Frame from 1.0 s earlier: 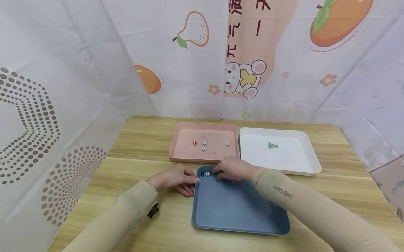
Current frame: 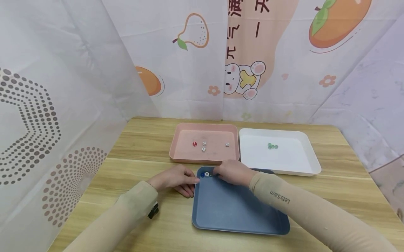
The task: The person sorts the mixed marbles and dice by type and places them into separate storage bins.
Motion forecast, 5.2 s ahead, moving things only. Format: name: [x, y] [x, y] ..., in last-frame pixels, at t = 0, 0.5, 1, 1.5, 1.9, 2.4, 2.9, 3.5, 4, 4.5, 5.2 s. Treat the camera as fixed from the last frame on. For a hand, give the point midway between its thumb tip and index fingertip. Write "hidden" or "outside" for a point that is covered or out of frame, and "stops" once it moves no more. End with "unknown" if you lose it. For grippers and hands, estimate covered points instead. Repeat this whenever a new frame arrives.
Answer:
blue-green glass marble: [215, 174] [216, 175] [231, 163] [251, 152] [263, 148] [278, 146] [284, 148] [281, 148] [280, 148] [279, 148] [277, 146]
right hand: [214, 179] [216, 179] [230, 166] [251, 154] [264, 150] [279, 149] [285, 150] [282, 150] [280, 151] [283, 150] [282, 147]

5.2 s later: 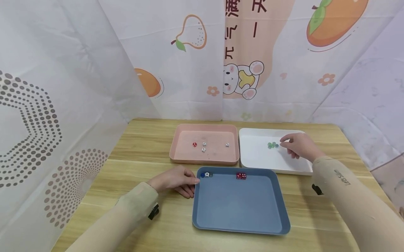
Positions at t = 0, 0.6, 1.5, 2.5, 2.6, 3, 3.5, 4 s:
green glass marble: [211, 175] [211, 175] [211, 175] [211, 175] [211, 175] [211, 175] [214, 180] [222, 175]
right hand: [282, 146] [259, 143] [220, 165] [211, 180] [211, 180] [211, 181] [214, 185] [222, 176]

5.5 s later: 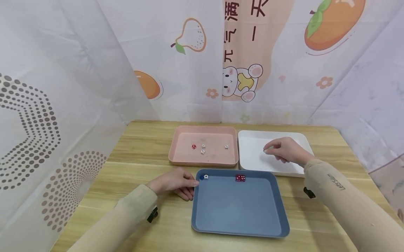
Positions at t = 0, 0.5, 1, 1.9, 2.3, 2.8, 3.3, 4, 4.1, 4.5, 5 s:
green glass marble: [265, 151] [274, 151] [278, 154] [277, 153] [276, 153] [275, 149] stops
right hand: [265, 153] [276, 154] [280, 156] [278, 156] [277, 156] [281, 156] [282, 154] [258, 154] [253, 155] [242, 160] [251, 171]

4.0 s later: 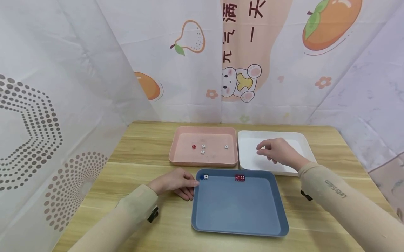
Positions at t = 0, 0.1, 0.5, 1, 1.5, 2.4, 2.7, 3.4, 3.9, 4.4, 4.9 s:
left hand: [195, 189] [195, 189] [196, 189] [196, 186] [199, 175] [202, 182] [201, 183] [199, 184] [198, 184] [201, 180] [203, 174]
right hand: [257, 154] [252, 155] [241, 160] [250, 171] [268, 174] [274, 187] stops

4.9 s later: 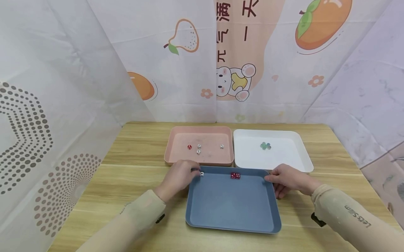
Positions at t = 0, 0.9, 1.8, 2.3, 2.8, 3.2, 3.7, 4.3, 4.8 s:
blue glass marble: [199, 171] [212, 155] [225, 149] [234, 142] [240, 139] [243, 140] [247, 142] [248, 143] [251, 145]
left hand: [199, 174] [212, 158] [225, 150] [234, 145] [241, 143] [245, 143] [249, 144] [251, 146] [253, 148]

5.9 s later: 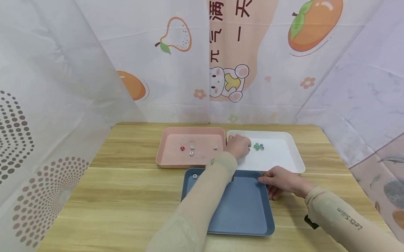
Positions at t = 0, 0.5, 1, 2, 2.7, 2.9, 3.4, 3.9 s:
blue glass marble: [249, 148] [259, 145] stops
left hand: [250, 149] [244, 144] [229, 149] [196, 171] [193, 178] [193, 178] [191, 181] [192, 182]

